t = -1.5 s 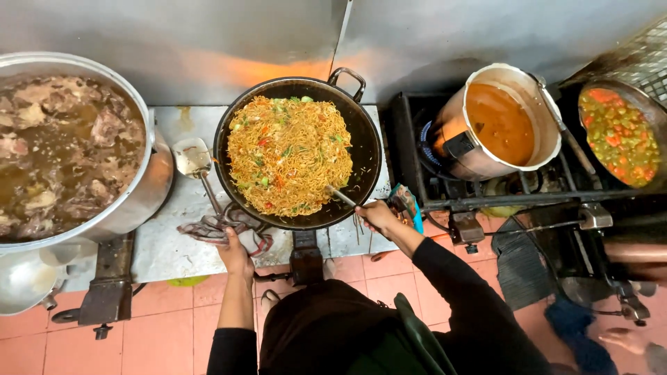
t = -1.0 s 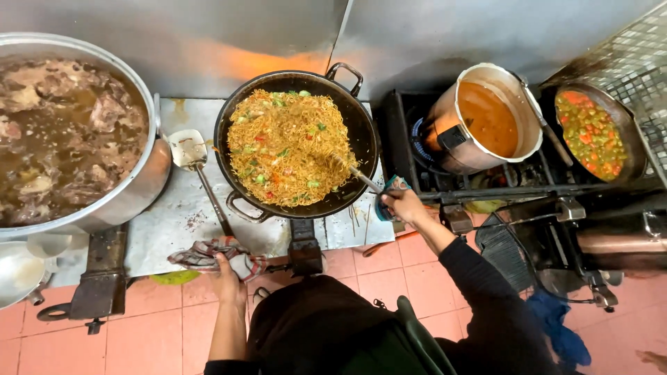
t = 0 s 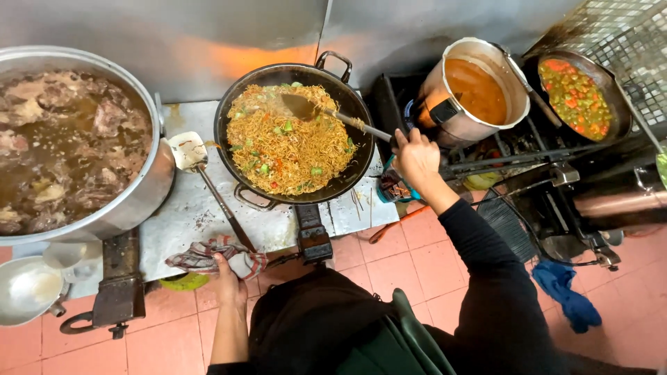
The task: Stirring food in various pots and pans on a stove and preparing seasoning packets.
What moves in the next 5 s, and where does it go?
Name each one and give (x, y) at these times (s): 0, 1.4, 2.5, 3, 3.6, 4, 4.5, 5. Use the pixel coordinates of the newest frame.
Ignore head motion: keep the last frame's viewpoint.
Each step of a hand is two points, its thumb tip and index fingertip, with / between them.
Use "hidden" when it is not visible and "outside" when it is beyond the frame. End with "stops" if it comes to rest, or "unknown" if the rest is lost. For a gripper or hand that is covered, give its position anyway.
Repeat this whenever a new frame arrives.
metal wok spatula with black handle: (349, 121) (298, 79) (370, 131) (341, 161) (358, 153) (349, 139) (339, 131) (373, 137)
grey and red striped cloth: (216, 257) (220, 208) (227, 199) (226, 206) (224, 218) (206, 244) (200, 247) (225, 196)
left hand: (212, 250)/(218, 251) (229, 210)/(224, 207) (226, 208)/(230, 198) (228, 211)/(225, 208) (220, 225)/(215, 222) (200, 250)/(201, 248) (195, 248)/(198, 247) (237, 197)/(225, 196)
right hand: (394, 153)/(398, 132) (337, 70)/(337, 63) (404, 123)/(413, 123) (355, 168)/(358, 168) (389, 171)/(389, 172) (391, 161)/(393, 153) (389, 141)/(385, 127) (401, 122)/(410, 120)

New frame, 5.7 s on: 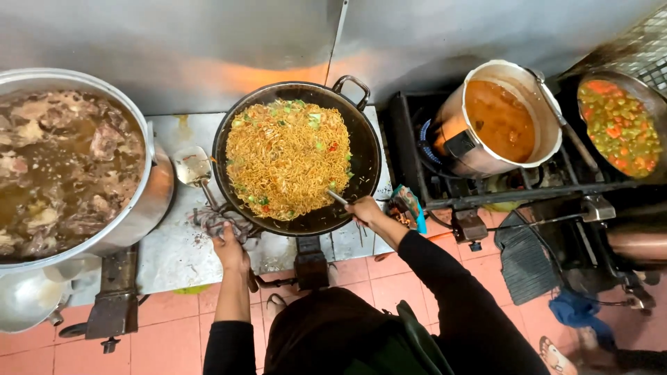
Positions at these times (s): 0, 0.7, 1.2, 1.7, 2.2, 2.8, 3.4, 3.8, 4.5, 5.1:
metal wok spatula with black handle: (338, 198) (372, 162) (359, 175) (355, 157) (341, 164) (355, 170) (330, 206) (354, 154) (364, 199) (334, 187)
grey and red striped cloth: (224, 223) (217, 257) (201, 277) (214, 289) (259, 297) (274, 319) (261, 310) (247, 324) (241, 331) (236, 338)
left hand: (225, 224)/(219, 223) (214, 258)/(212, 260) (198, 274)/(201, 280) (210, 291)/(214, 296) (257, 299)/(258, 299) (269, 317)/(266, 318) (258, 311)/(257, 310) (246, 325)/(241, 324) (240, 334)/(242, 331) (233, 341)/(231, 341)
right hand: (347, 207)/(350, 212) (401, 194)/(408, 184) (397, 203)/(396, 190) (391, 198)/(393, 195) (390, 211)/(387, 196) (411, 209)/(407, 188) (389, 229)/(380, 211) (400, 190)/(396, 171) (403, 165)/(426, 160) (384, 175)/(385, 162)

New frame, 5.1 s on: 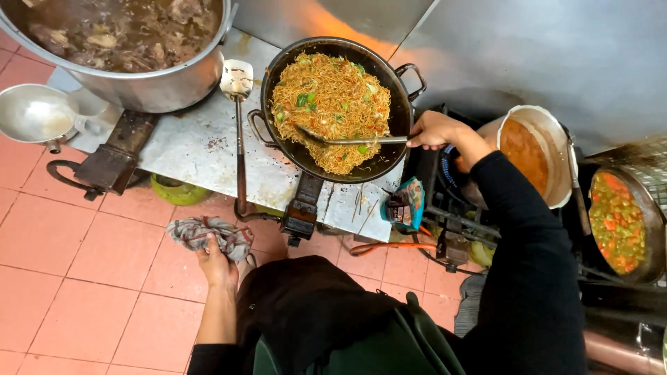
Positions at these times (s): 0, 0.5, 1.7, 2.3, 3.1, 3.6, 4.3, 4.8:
metal wok spatula with black handle: (360, 141) (396, 132) (400, 156) (381, 131) (304, 133) (343, 150) (400, 158) (400, 158)
grey and red striped cloth: (211, 235) (222, 225) (224, 215) (222, 210) (222, 215) (288, 224) (360, 234) (386, 233)
left hand: (207, 236)/(204, 236) (219, 222)/(217, 225) (222, 213)/(224, 212) stops
right hand: (409, 146)/(413, 139) (454, 158)/(452, 156) (395, 196)/(389, 211) (358, 178)/(351, 190) (309, 191)/(315, 181) (329, 207)/(344, 197) (575, 221)/(599, 213) (576, 210)/(589, 205)

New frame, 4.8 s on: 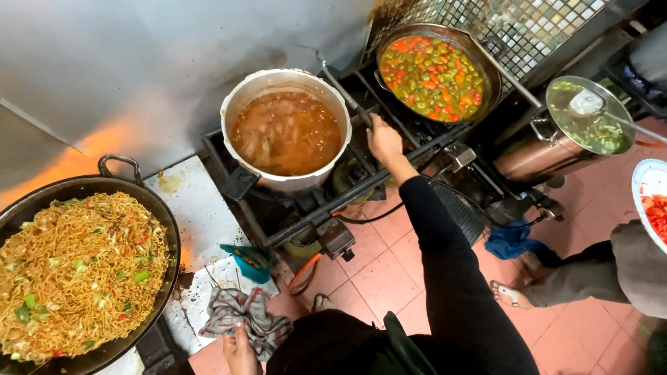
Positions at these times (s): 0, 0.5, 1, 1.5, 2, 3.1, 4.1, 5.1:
grey and red striped cloth: (245, 318) (238, 321) (228, 332) (230, 331) (228, 320) (290, 293) (285, 287) (282, 295)
small metal spatula with dark handle: (346, 96) (321, 97) (329, 109) (335, 133) (331, 118) (264, 95) (340, 111) (306, 141)
left hand: (238, 326)/(245, 329) (232, 330)/(233, 347) (221, 342)/(227, 351) (221, 339)/(227, 346) (222, 329)/(229, 336) (282, 302)/(291, 302) (279, 296)/(287, 300) (276, 303)/(284, 306)
right hand: (370, 132)/(374, 116) (362, 114)/(356, 100) (365, 121)/(367, 114) (363, 139)/(370, 142) (356, 118)/(362, 120) (279, 65)/(289, 67) (363, 99)/(368, 100) (343, 143)/(336, 140)

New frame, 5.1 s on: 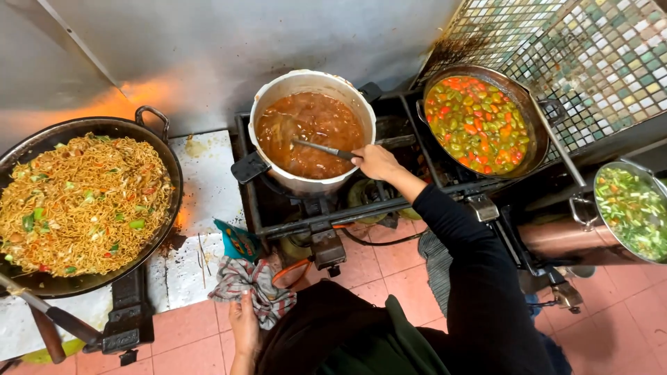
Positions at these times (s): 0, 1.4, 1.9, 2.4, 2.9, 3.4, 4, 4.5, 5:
small metal spatula with dark handle: (323, 149) (358, 139) (342, 164) (333, 157) (343, 157) (350, 149) (346, 132) (322, 110) (352, 135)
right hand: (359, 161)/(354, 156) (377, 137)/(382, 138) (364, 164)/(364, 159) (370, 165)/(364, 160) (388, 172)/(383, 165) (394, 169)/(391, 158) (393, 150)/(388, 139) (352, 117)/(348, 107) (369, 133)/(373, 136)

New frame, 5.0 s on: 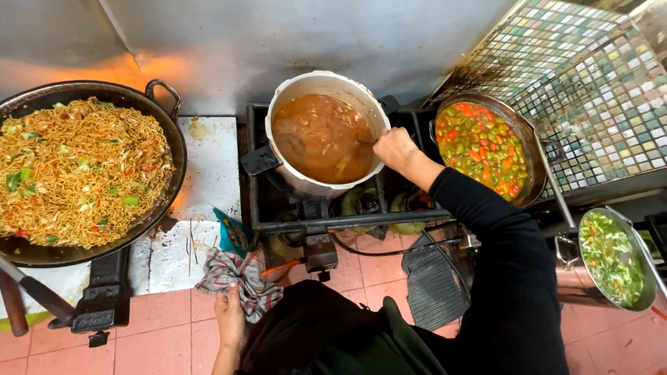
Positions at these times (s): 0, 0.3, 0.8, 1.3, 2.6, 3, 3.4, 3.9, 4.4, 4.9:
grey and red striped cloth: (239, 280) (226, 291) (233, 290) (253, 286) (258, 288) (202, 301) (205, 311) (208, 326) (182, 288) (168, 321)
small metal spatula with dark handle: (368, 144) (373, 156) (346, 174) (344, 165) (390, 152) (413, 135) (392, 148) (384, 132) (376, 133) (378, 178)
left hand: (233, 287)/(237, 291) (222, 292)/(229, 297) (224, 293)/(231, 298) (234, 289)/(238, 300) (234, 284)/(239, 287) (174, 291)/(179, 297) (174, 304)/(183, 308) (207, 298)/(201, 307) (198, 268)/(184, 282) (270, 357)/(258, 351)
right hand: (386, 145)/(389, 147) (392, 152)/(396, 152) (376, 178)/(371, 173) (377, 180)/(371, 178) (420, 185)/(417, 167) (443, 189)/(441, 167) (416, 185)/(416, 168) (401, 157)/(397, 139) (392, 159)/(397, 138) (254, 315)/(238, 315)

